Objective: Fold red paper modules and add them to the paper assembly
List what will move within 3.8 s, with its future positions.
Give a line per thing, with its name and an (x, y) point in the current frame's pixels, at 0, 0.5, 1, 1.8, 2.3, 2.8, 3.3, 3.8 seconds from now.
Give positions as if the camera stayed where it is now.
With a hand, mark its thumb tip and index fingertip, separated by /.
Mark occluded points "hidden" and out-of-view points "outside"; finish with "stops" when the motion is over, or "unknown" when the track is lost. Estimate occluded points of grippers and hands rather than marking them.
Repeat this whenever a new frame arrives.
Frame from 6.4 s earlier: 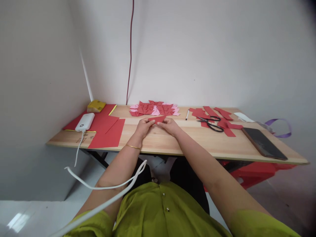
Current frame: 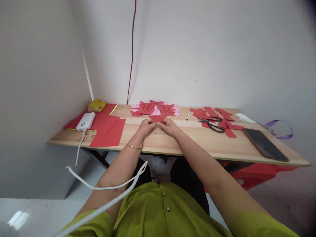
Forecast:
left hand: (157, 124)/(155, 125) (152, 121)/(151, 123) (146, 116)/(146, 118) (155, 120)/(153, 120) (157, 122)/(155, 122) (150, 118)/(148, 119) (148, 116)/(147, 117) (156, 122)/(158, 123)
right hand: (158, 124)/(156, 122) (158, 125)/(154, 124) (159, 124)/(156, 124) (161, 120)/(160, 116) (159, 123)/(159, 123) (169, 118)/(168, 119) (163, 119)/(162, 120) (159, 122)/(158, 123)

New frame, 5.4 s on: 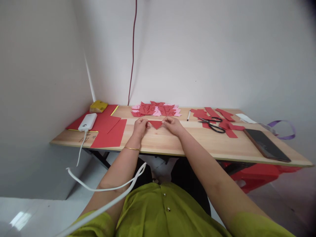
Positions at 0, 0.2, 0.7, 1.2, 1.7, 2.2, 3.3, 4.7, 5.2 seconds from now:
left hand: (147, 120)/(147, 121) (147, 118)/(146, 120) (151, 121)/(150, 123) (152, 119)/(151, 123) (155, 123)/(155, 125) (154, 122)/(151, 127) (156, 126)/(156, 126) stops

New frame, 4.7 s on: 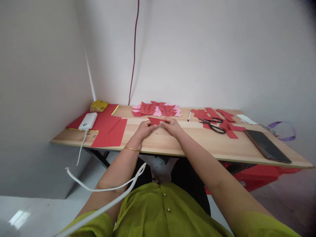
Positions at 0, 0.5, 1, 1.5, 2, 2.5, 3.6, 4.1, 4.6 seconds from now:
left hand: (158, 126)/(156, 127) (157, 125)/(155, 127) (156, 125)/(153, 128) (156, 125)/(154, 127) (147, 118)/(145, 120) (151, 119)/(150, 120) (152, 120)/(152, 121) (150, 118)/(150, 120) (155, 123)/(155, 124)
right hand: (160, 123)/(160, 124) (160, 123)/(161, 124) (157, 127)/(156, 126) (157, 128)/(155, 126) (157, 129)/(155, 129) (159, 124)/(158, 121) (163, 122)/(162, 123) (164, 122)/(162, 123) (165, 118)/(164, 120)

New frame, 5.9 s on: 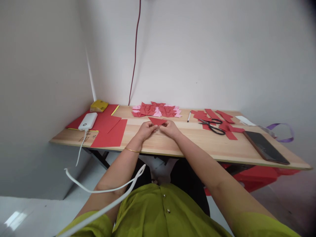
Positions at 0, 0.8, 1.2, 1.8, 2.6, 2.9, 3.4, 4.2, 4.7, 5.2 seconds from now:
left hand: (159, 126)/(157, 128) (157, 125)/(156, 126) (158, 125)/(157, 126) (158, 125)/(159, 122) (151, 124)/(153, 124) (148, 122)/(149, 123) (156, 124)/(154, 126) (153, 123)/(153, 121) (156, 128)/(157, 124) (156, 126)/(157, 124)
right hand: (159, 127)/(156, 123) (172, 116)/(171, 119) (164, 119)/(164, 122) (159, 124)/(157, 125) (164, 119)/(162, 120) (166, 117)/(165, 120) (164, 118)/(165, 122) (160, 122)/(160, 124) stops

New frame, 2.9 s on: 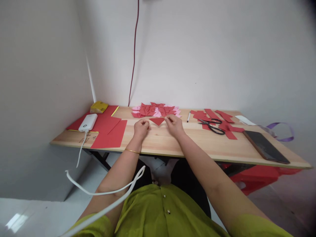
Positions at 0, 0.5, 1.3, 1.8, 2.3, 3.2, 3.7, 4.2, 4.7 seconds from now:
folded red paper piece: (157, 121) (156, 121) (154, 121) (155, 123) (154, 121) (155, 130) (155, 124) (155, 119) (151, 115)
left hand: (148, 123)/(149, 124) (156, 125)/(154, 127) (153, 123)/(153, 122) (156, 129)/(157, 124) (156, 126)/(157, 124) (157, 126)/(158, 124) (153, 121)/(155, 123) (158, 125)/(157, 124) (154, 116)/(151, 119)
right hand: (166, 118)/(165, 120) (164, 119)/(165, 123) (160, 122)/(160, 125) (159, 123)/(159, 126) (159, 123)/(160, 126) (159, 125)/(158, 122) (158, 125)/(159, 128) (159, 123)/(162, 126) (159, 127)/(159, 129)

